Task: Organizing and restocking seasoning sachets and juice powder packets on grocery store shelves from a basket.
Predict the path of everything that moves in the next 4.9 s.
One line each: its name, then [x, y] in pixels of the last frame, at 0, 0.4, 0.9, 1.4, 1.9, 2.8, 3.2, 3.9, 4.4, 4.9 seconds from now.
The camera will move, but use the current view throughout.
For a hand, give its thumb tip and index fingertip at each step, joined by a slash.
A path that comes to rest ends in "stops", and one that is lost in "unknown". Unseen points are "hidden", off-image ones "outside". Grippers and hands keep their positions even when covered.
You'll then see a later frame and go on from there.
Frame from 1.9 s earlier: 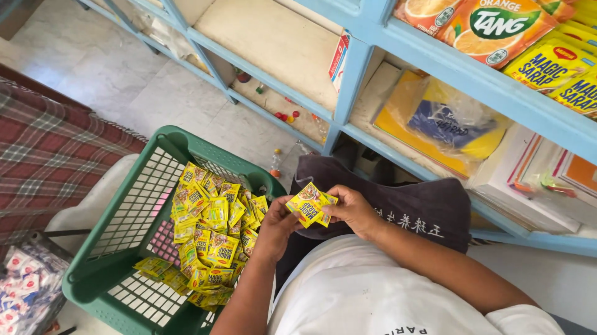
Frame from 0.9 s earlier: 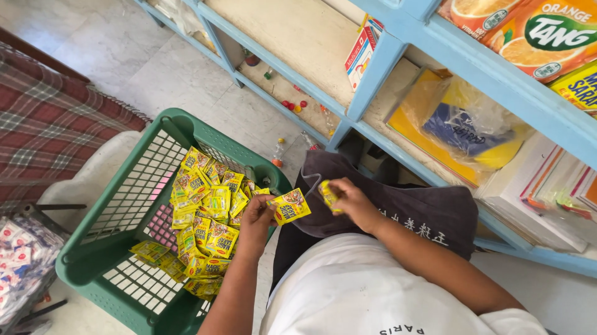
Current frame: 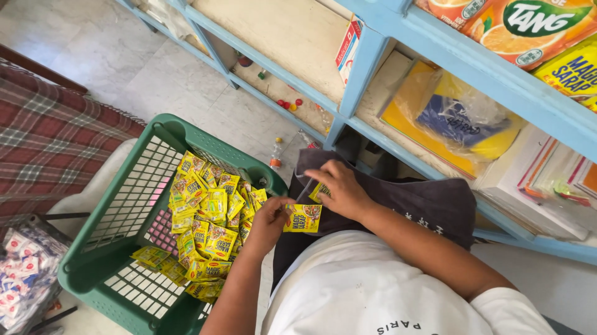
small stack of yellow Magic Sarap sachets: [320, 193] [333, 186] [330, 185] [319, 217] [323, 217] [326, 218] [324, 215] [328, 197] [322, 207] [335, 188]
yellow Magic Sarap sachet: [302, 218] [304, 217] [303, 219] [316, 222] hidden hidden hidden hidden hidden hidden
yellow Magic Sarap sachet: hidden hidden hidden hidden hidden [215, 209] [257, 213] [322, 204] [315, 211] [305, 202]
left hand: [291, 212]/[293, 204] [291, 212]/[295, 203] [291, 214]/[296, 205] [309, 208]/[313, 196] [241, 219]/[242, 210] [229, 221]/[226, 212] [239, 210]/[240, 205] [311, 213]/[304, 195] [304, 214]/[303, 206] [295, 211]/[294, 209]
right hand: [320, 195]/[307, 173] [329, 198]/[333, 185] [334, 191]/[335, 180] [318, 218]/[313, 209] [324, 215]/[319, 207] [328, 215]/[322, 209] [326, 210]/[322, 204] [326, 209]/[329, 186] [324, 206]/[320, 195] [340, 188]/[343, 178]

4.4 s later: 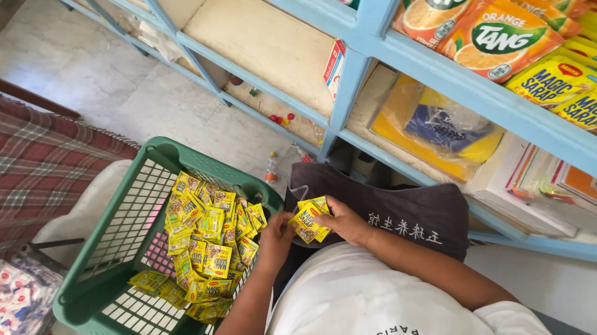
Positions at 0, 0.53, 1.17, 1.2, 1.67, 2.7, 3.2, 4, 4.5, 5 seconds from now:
small stack of yellow Magic Sarap sachets: [313, 218] [325, 197] [315, 203] [315, 203] [310, 219] [294, 219] [341, 195] [459, 133] outside outside
yellow Magic Sarap sachet: [306, 221] [297, 213] [309, 209] [309, 209] hidden hidden hidden hidden hidden hidden
right hand: [315, 216]/[311, 206] [330, 197]/[332, 188] [320, 213]/[324, 194] [321, 213]/[324, 195] [318, 229]/[309, 214] [298, 225]/[293, 213] unknown

